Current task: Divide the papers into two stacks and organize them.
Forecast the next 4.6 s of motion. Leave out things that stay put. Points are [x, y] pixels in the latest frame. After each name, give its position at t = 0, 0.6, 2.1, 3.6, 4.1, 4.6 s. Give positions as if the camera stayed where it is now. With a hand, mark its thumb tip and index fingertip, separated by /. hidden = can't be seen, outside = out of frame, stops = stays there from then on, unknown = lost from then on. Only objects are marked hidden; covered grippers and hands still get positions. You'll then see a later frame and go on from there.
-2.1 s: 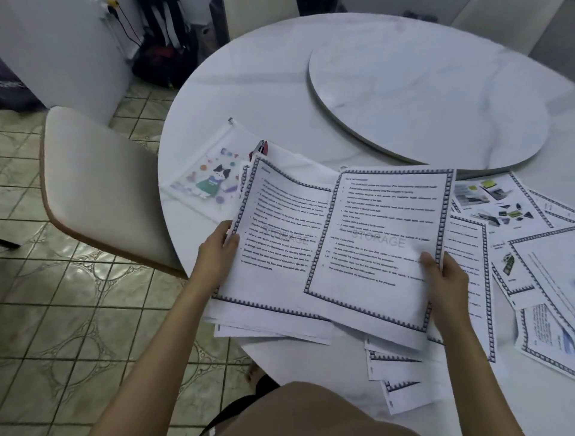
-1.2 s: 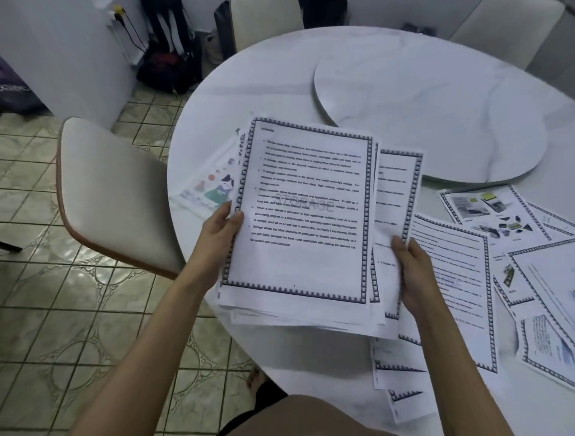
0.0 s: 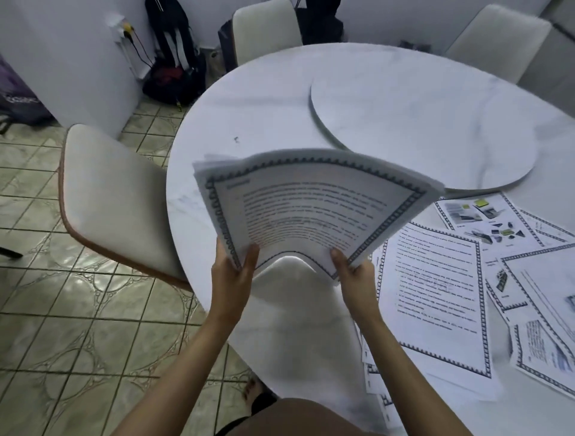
stack of printed text pages: [305, 211] [297, 257] [299, 244] [325, 232] [320, 227] [310, 273]
bordered text sheet: [433, 295] [433, 295] [473, 291] hidden hidden hidden
left hand: [256, 242]/[242, 230] [255, 267]/[250, 256] [261, 263]/[254, 252] [290, 256]/[279, 245] [276, 269]/[262, 254] [268, 288]/[264, 274]
right hand: [333, 247]/[329, 243] [330, 269]/[337, 260] [507, 284]/[510, 281] [365, 255]/[363, 238] [351, 268]/[349, 260] [355, 288]/[360, 273]

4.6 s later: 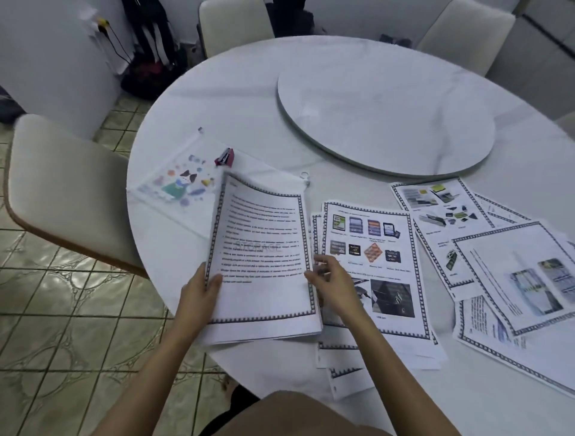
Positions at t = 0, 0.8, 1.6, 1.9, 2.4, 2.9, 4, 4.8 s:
stack of printed text pages: [263, 256] [228, 246] [171, 201] [165, 186] [221, 207] [233, 213] [271, 217] [265, 268]
sheet with memory card pictures: [373, 270] [374, 268] [296, 231] [277, 232] [297, 239] stops
half-filled text sheet: hidden hidden [374, 280] [374, 280] [374, 280] [370, 282] [385, 244] [310, 354]
left hand: [220, 271]/[218, 258] [185, 272]/[184, 259] [130, 236]/[129, 223] [127, 222]/[130, 211] [179, 231]/[182, 220] [194, 236]/[195, 225] [222, 247]/[229, 236] [229, 281]/[229, 267]
right hand: [306, 268]/[313, 255] [412, 277]/[424, 277] [338, 227]/[335, 243] [313, 228]/[311, 241] [343, 232]/[347, 224] [390, 275]/[422, 271] [436, 223]/[430, 219] [318, 254]/[311, 260]

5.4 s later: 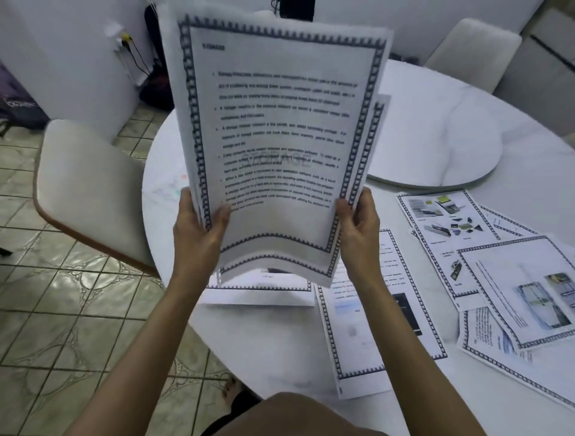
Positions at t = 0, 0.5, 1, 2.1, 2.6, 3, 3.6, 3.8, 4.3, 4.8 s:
stack of printed text pages: [277, 153] [270, 185] [260, 245] [266, 192] [270, 206] [313, 259] [370, 288] [370, 286] [370, 274] [376, 215]
sheet with dark monitor picture: [382, 310] [382, 310] [382, 310] [382, 310] [382, 310] [382, 310] [382, 310] [382, 310] [398, 372] hidden
left hand: [228, 202]/[211, 185] [226, 223]/[220, 211] [222, 250]/[210, 241] [215, 226]/[206, 217] [223, 249]/[218, 239] [280, 274]/[275, 252] [337, 303]/[326, 293] [334, 297]/[320, 287] [319, 277]/[316, 263] [302, 246]/[298, 228]
right hand: [337, 197]/[335, 192] [314, 220]/[307, 214] [304, 253]/[308, 241] [319, 223]/[316, 226] [316, 240]/[311, 237] [367, 246]/[362, 244] [414, 283]/[418, 277] [409, 281]/[417, 276] [410, 265]/[406, 272] [424, 241]/[420, 246]

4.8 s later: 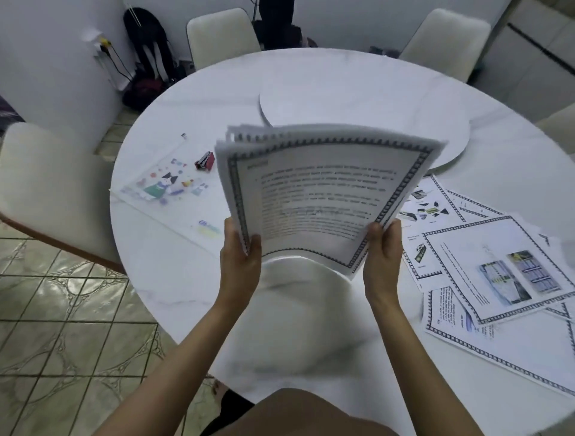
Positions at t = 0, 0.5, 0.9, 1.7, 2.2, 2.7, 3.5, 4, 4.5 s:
stack of printed text pages: [319, 198] [314, 203] [305, 239] [297, 275] [276, 255] [273, 253] [266, 251] stops
left hand: [256, 233]/[251, 216] [264, 239]/[260, 222] [262, 252]/[259, 236] [245, 268]/[241, 254] [222, 246]/[226, 237] [217, 253]/[217, 237] [309, 259]/[315, 244] [399, 283]/[404, 267] [415, 274]/[417, 260]
right hand: [373, 222]/[369, 228] [355, 236]/[347, 236] [353, 248]/[356, 263] [342, 285]/[335, 294] [317, 266]/[311, 275] [320, 264]/[327, 253] [423, 268]/[421, 258] [546, 296]/[539, 285] [574, 309]/[566, 300]

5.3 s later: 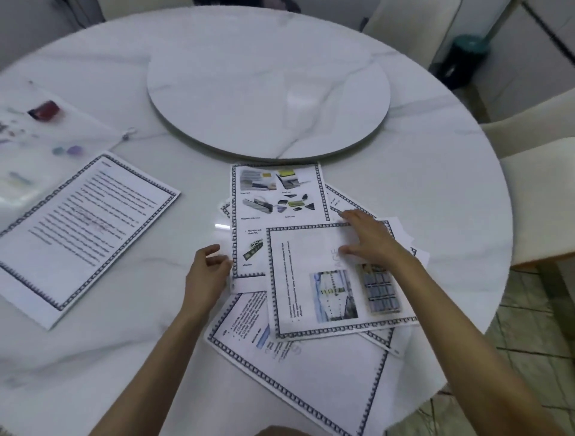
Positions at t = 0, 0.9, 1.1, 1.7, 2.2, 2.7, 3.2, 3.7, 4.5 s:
sheet with two server photos: [340, 279] [330, 257] [323, 255] [337, 259] [347, 264] [364, 253] [343, 238] [251, 271] [191, 291]
sheet with card reader pictures: [277, 214] [277, 214] [277, 214] [257, 227] [270, 227] [266, 250] [262, 266] [317, 234] [290, 256]
left hand: [228, 257]/[220, 244] [232, 275]/[231, 263] [235, 272]/[232, 259] [238, 256]/[220, 241] [248, 253]/[239, 244] [225, 282]/[226, 275] [250, 293]/[240, 283] [202, 285]/[201, 274] [134, 305]/[134, 297]
right hand: [337, 247]/[339, 210] [371, 227]/[366, 229] [372, 232]/[367, 234] [385, 246]/[380, 247] [395, 257]/[388, 254] [417, 250]/[411, 249] [398, 234]/[391, 234] [302, 255]/[295, 257] [332, 272]/[358, 261]

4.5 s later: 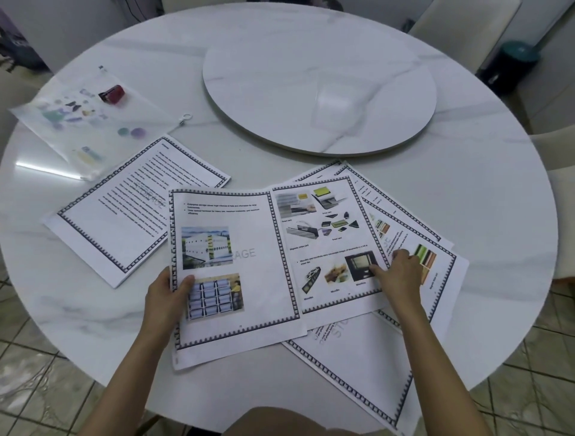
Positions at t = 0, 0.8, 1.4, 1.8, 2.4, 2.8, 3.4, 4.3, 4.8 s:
sheet with two server photos: [234, 270] [232, 271] [240, 276] [202, 297] hidden hidden hidden hidden hidden
sheet with card reader pictures: [328, 247] [332, 244] [377, 204] [266, 248] [241, 279] [242, 278] [241, 280] [237, 263] [225, 261]
sheet with colourful product pictures: [418, 265] [418, 265] [418, 265] [418, 265] [418, 265] [418, 265] [387, 266] [382, 255] [374, 255]
left hand: [190, 274]/[189, 267] [187, 275]/[186, 268] [192, 274]/[196, 270] [188, 276]/[201, 275] [196, 284]/[194, 275] [196, 282]/[194, 272] [196, 282]/[195, 272] [198, 255]/[200, 247] [188, 250]/[190, 240]
right hand: [370, 266]/[395, 259] [376, 260]/[383, 254] [430, 236]/[435, 255] [321, 251]/[316, 260] [327, 269]/[326, 261] [340, 281]/[350, 258] [340, 281]/[338, 275] [364, 266]/[388, 255] [376, 282]/[381, 252]

